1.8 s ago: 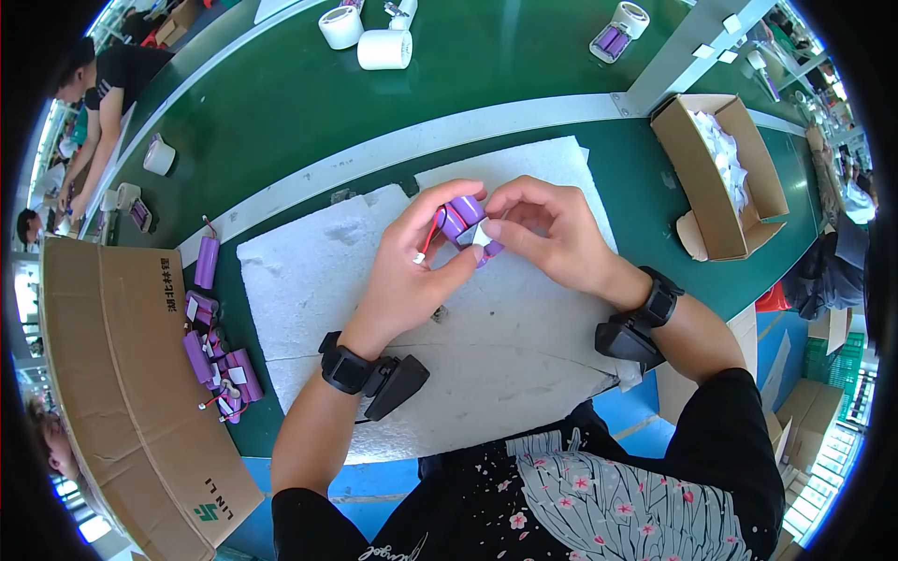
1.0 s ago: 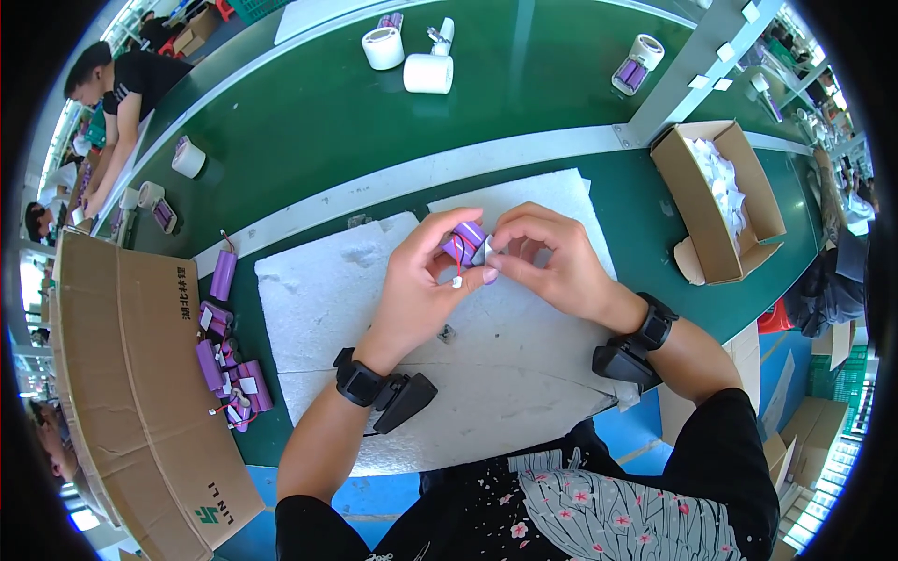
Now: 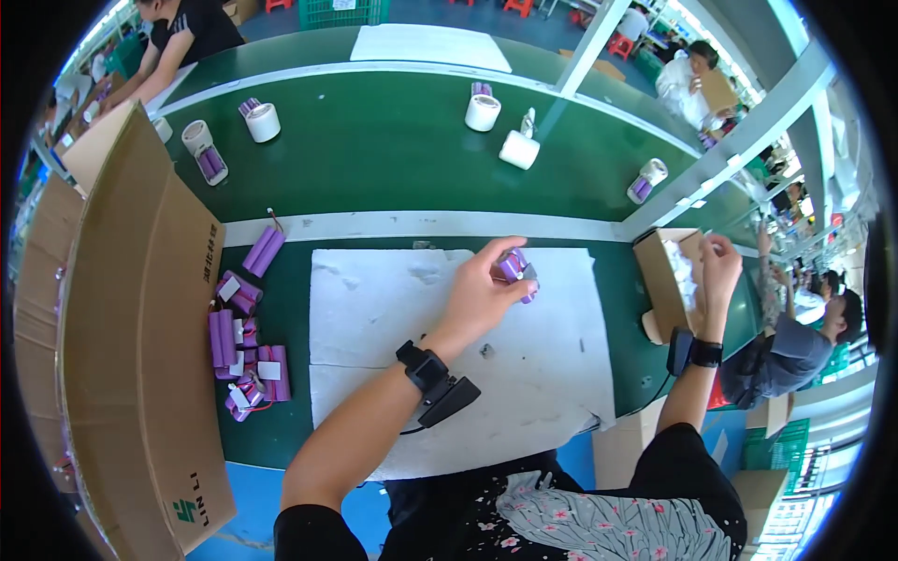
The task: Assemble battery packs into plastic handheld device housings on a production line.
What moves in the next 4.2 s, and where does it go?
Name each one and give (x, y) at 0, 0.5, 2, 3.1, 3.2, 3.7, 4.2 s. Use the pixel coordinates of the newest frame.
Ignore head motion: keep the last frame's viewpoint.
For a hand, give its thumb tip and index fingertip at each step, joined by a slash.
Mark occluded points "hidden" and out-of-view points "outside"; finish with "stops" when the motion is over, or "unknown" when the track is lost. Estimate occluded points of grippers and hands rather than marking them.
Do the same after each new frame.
purple battery pack: (515, 271) (501, 258) (561, 276) (547, 335) (545, 335) (543, 335) (568, 317)
white handheld fan housing: (521, 144) (521, 144) (521, 144) (526, 300) (525, 300) (526, 301) (530, 309)
small green circuit board: hidden hidden (536, 316) (507, 321) stops
left hand: (531, 286)/(521, 243) (516, 256)/(502, 231) (558, 269)/(551, 237) (509, 334)/(509, 321) (512, 332)/(511, 318) (490, 331)/(509, 324) (504, 332)/(515, 314)
right hand: (705, 239)/(703, 239) (531, 169)/(568, 152) (539, 270)/(559, 235) (526, 330)/(535, 322) (524, 333)/(531, 323) (523, 335)/(529, 318) (537, 321)/(542, 303)

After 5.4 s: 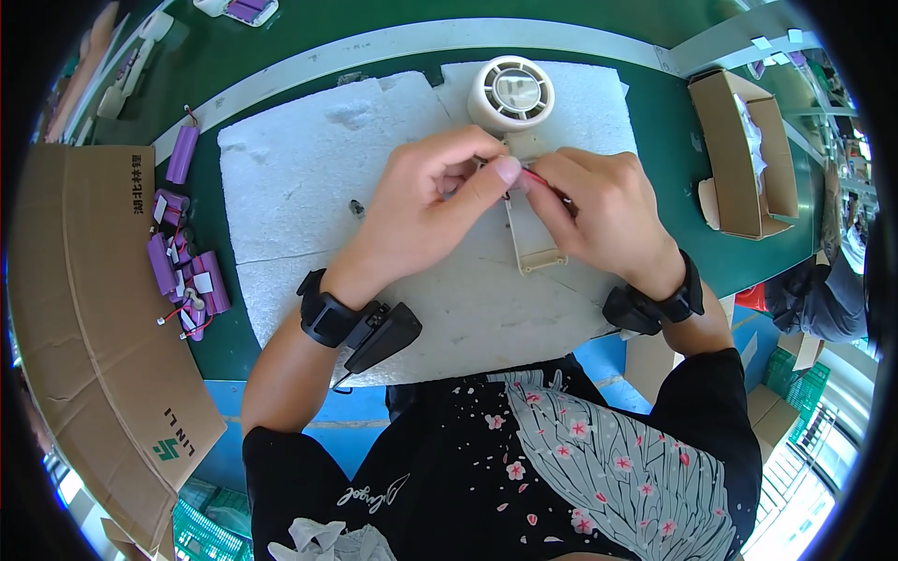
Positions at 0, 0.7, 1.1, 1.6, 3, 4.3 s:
purple battery pack: hidden (582, 189) (578, 187) (578, 195) (574, 197) (565, 200)
small green circuit board: (481, 164) (489, 163) (496, 168) (473, 169) (487, 154) (507, 159)
left hand: (515, 173)/(508, 175) (498, 168)/(508, 157) (500, 183)/(511, 157) (493, 192)/(495, 167) (487, 188)/(486, 140) (489, 189)/(510, 137)
right hand: (531, 186)/(541, 182) (524, 179)/(522, 164) (526, 180)/(519, 168) (522, 184)/(515, 167) (521, 190)/(508, 171) (522, 183)/(517, 149)

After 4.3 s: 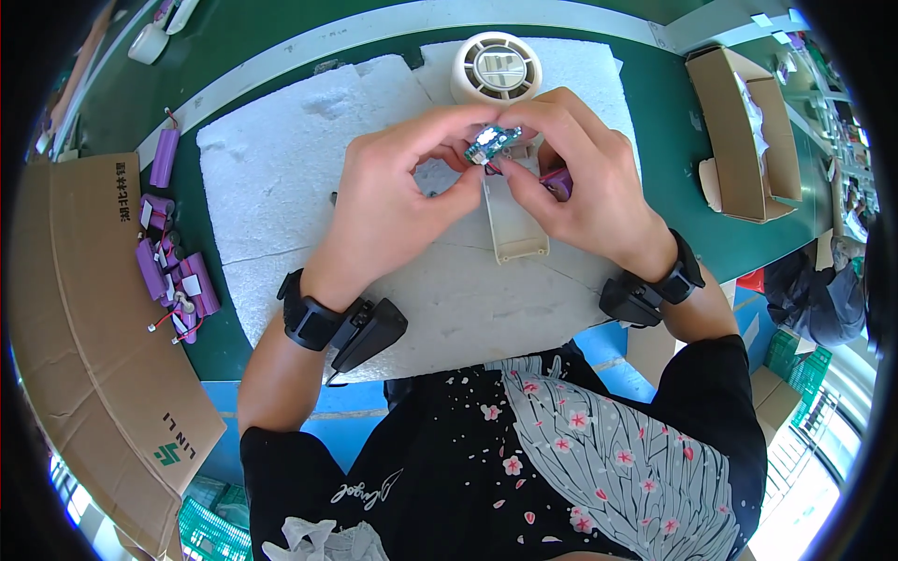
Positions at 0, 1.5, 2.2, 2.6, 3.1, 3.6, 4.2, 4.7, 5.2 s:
purple battery pack: (557, 182) (565, 160) (574, 167) (573, 171) (574, 170) (580, 169) (578, 167) (578, 160) (583, 191)
small green circuit board: (492, 142) (502, 139) (507, 149) (509, 156) (508, 151) (512, 150) (511, 150) (512, 157) (490, 139)
left hand: (476, 174)/(496, 118) (479, 169)/(490, 124) (490, 180)/(497, 127) (498, 180)/(498, 129) (497, 178)/(496, 132) (497, 177)/(498, 132) (496, 177)/(496, 130) (491, 164)/(514, 137) (475, 165)/(500, 125)
right hand: (511, 165)/(504, 130) (505, 151)/(499, 116) (524, 151)/(522, 126) (524, 158)/(520, 138) (518, 156)/(519, 134) (522, 154)/(525, 134) (521, 151)/(522, 130) (527, 145)/(542, 137) (555, 194)/(526, 156)

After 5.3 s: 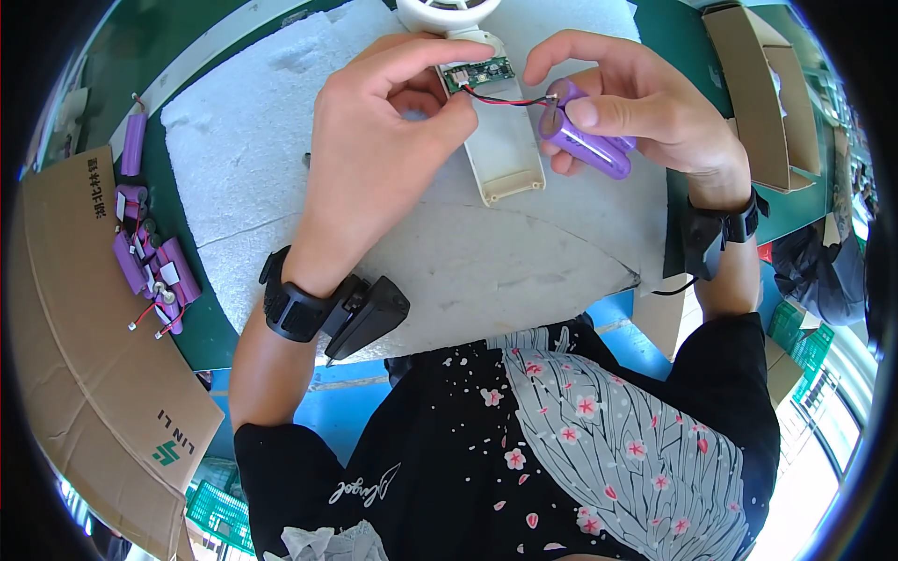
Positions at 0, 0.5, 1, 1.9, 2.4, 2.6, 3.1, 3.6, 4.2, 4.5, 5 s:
purple battery pack: (586, 132) (420, 162) (486, 158) (455, 125) (413, 128) (411, 109) (389, 200) outside hidden hidden hidden
white handheld fan housing: (480, 79) (467, 81) (465, 80) (431, 71) (422, 78) (415, 42) (375, 36) outside hidden hidden hidden
small green circuit board: (478, 74) (479, 77) (496, 71) (498, 75) (486, 78) (468, 87) (487, 84) hidden hidden hidden hidden
white handheld fan housing: hidden hidden hidden hidden hidden hidden hidden hidden hidden (129, 69) (295, 267)
left hand: (465, 105)/(490, 59) (463, 100)/(484, 57) (471, 96)/(490, 54) (461, 97)/(488, 63) (476, 138)/(484, 69) (491, 135)/(484, 66) (490, 141)/(495, 63) (476, 93)/(481, 27) (491, 64)/(488, 18) (461, 22)/outside (509, 106)/(496, 79)
right hand: (568, 115)/(526, 80) (655, 206)/(523, 72) (583, 240)/(516, 99) (539, 201)/(515, 141) (522, 184)/(498, 91) (521, 188)/(486, 77) (526, 198)/(497, 107) outside outside (533, 96)/(577, 76) (195, 121)/(185, 95)

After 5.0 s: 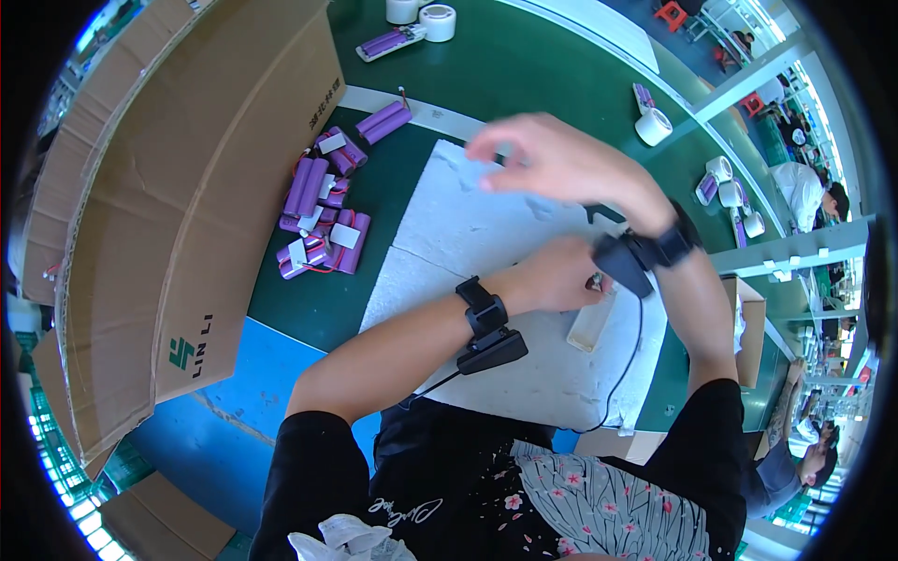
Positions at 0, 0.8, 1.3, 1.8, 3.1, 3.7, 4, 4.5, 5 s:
white handheld fan housing: (593, 311) (611, 276) (627, 276) (623, 280) (614, 284) stops
small green circuit board: (595, 282) (598, 287) (585, 285) (577, 277) (585, 286) (590, 280) stops
purple battery pack: (383, 121) (732, 161) (674, 269) (675, 271) (613, 314) (613, 315) (613, 315) (640, 318) (640, 316)
left hand: (602, 301)/(604, 285) (595, 309)/(592, 291) (588, 314)/(593, 293) (578, 310)/(587, 285) (577, 297)/(599, 284) (585, 295)/(603, 284) (577, 296)/(594, 285) (592, 302)/(596, 288) (603, 297)/(596, 287)
right hand: (486, 184)/(478, 157) (723, 177)/(698, 112) (664, 267)/(669, 247) (656, 272)/(670, 251) (593, 309)/(609, 290) (595, 308)/(609, 292) (594, 309)/(608, 292) (612, 308)/(620, 296) (616, 301)/(616, 293)

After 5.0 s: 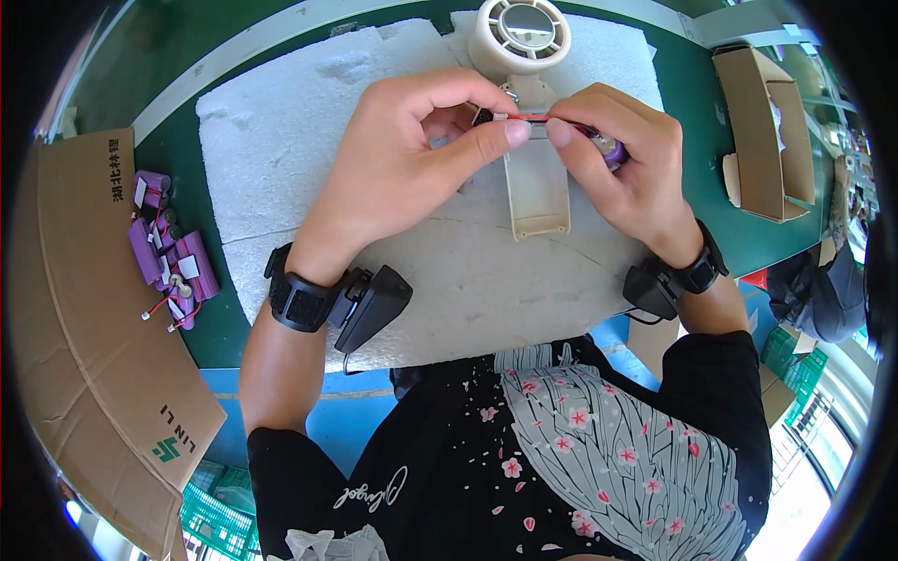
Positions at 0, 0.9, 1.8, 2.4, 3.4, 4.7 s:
purple battery pack: (606, 149) (590, 157) (591, 157) (581, 164) (582, 159) (589, 156)
left hand: (520, 140)/(508, 126) (520, 125)/(512, 121) (492, 145)/(518, 100) (485, 149)/(512, 98) (485, 147)/(495, 95) (492, 152)/(497, 106)
right hand: (556, 132)/(550, 120) (533, 144)/(532, 126) (533, 146)/(525, 130) (528, 156)/(519, 140) (532, 152)/(530, 140) (537, 150)/(539, 138)

